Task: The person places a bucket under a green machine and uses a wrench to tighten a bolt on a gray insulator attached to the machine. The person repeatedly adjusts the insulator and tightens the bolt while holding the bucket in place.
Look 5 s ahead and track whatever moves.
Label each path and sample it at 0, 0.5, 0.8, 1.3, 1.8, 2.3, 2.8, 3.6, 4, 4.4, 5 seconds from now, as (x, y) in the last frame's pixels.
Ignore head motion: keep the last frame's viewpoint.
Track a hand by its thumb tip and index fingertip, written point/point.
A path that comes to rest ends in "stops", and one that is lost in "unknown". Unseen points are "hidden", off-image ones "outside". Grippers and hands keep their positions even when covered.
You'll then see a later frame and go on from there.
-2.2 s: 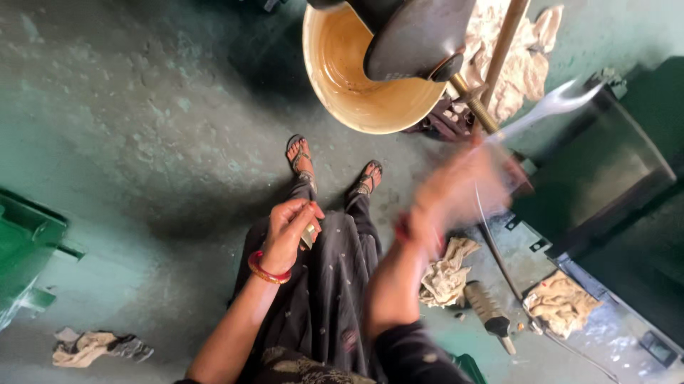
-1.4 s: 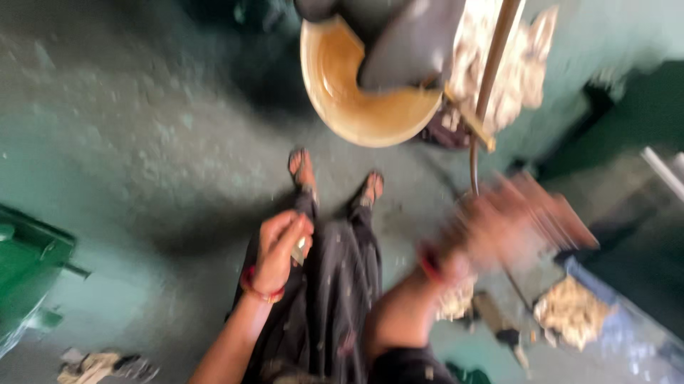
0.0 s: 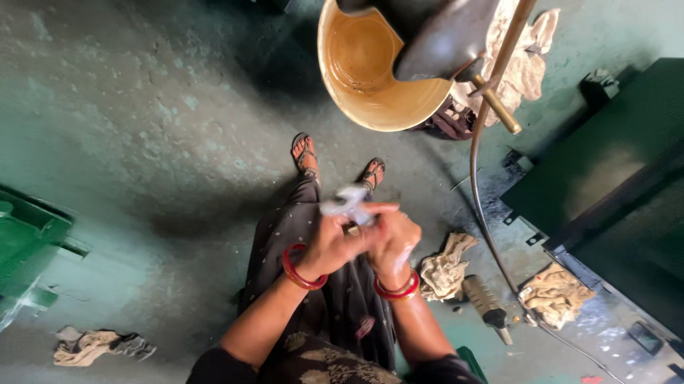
silver double open-ended wrench: (363, 217) (293, 207) (286, 218) (292, 228) (392, 208) (436, 164) (418, 96) (570, 48) (437, 39) outside outside
round brass cap: (351, 229) (297, 229) (291, 238) (294, 253) (396, 242) (436, 204) (387, 134) (588, 81) (545, 182) (498, 125) (478, 73)
small brass nut: hidden hidden hidden hidden hidden hidden hidden hidden hidden (360, 29) (316, 28)
left hand: (378, 232)/(373, 232) (295, 198)/(309, 215) (285, 204)/(300, 222) (297, 210)/(311, 228) (401, 187)/(405, 207) (455, 138)/(448, 172) (441, 83)/(433, 113) (536, 26)/(587, 38) (452, 9)/(460, 41) outside outside
right hand: (385, 206)/(383, 207) (497, 107)/(511, 127) (496, 89)/(511, 96) (487, 103)/(542, 68) (456, 81)/(474, 84) (471, 106)/(474, 117) (527, 102)/(543, 104) (594, 145)/outside (561, 174)/(561, 160) (488, 131)/(510, 109) (463, 106)/(498, 82)

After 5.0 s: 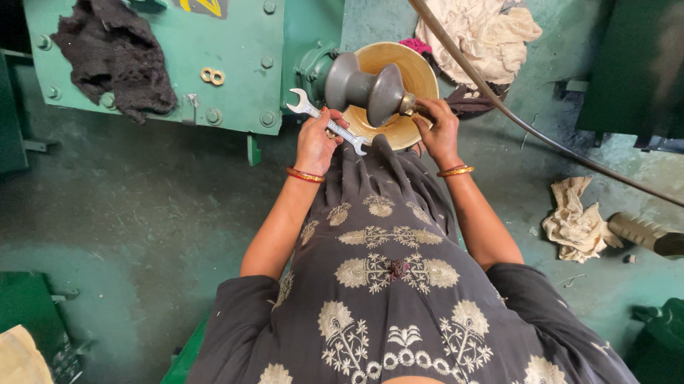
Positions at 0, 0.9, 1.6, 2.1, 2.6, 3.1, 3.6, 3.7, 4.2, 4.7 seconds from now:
silver double open-ended wrench: (328, 123) (337, 128) (424, 125) (405, 121) (396, 100) stops
small brass nut: (331, 133) (341, 137) (413, 129) (428, 115) (443, 114) stops
left hand: (324, 110)/(336, 116) (335, 114)/(346, 119) (416, 99)/(433, 118) (410, 86)/(420, 120) (401, 107)/(406, 90) (404, 114)/(412, 91) (404, 109)/(413, 87) stops
right hand: (416, 118)/(422, 100) (412, 112)/(411, 96) (448, 121)/(447, 113) (431, 123)/(436, 102) (445, 119)/(449, 108) (441, 119)/(445, 113) (458, 125)/(452, 111) (448, 137)/(439, 134) (438, 112)/(441, 115) (435, 118)/(451, 118)

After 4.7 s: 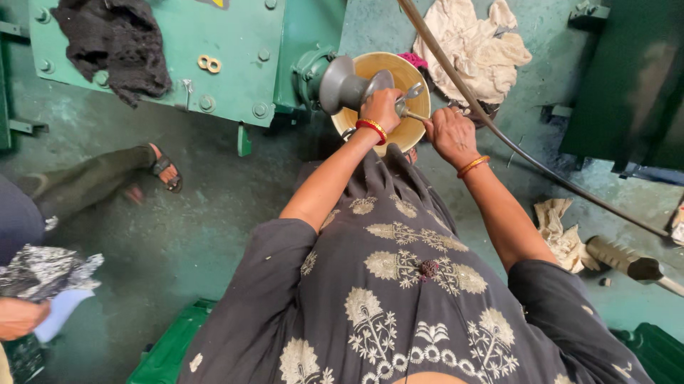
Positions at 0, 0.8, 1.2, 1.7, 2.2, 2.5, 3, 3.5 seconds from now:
silver double open-ended wrench: (389, 108) (393, 106) (426, 130) (496, 111) (461, 79) (447, 72) (450, 73) (453, 82)
left hand: (396, 113)/(405, 96) (395, 115)/(404, 96) (430, 132)/(430, 116) (404, 133)/(412, 99) (420, 132)/(416, 124) (419, 126)/(415, 122) (418, 127)/(412, 123) (417, 127)/(409, 124)
right hand: (424, 125)/(438, 126) (426, 116)/(430, 126) (449, 114)/(438, 108) (457, 120)/(448, 110) (445, 117)/(427, 119) (439, 117)/(445, 117) (438, 108)/(446, 111) (437, 122)/(437, 116)

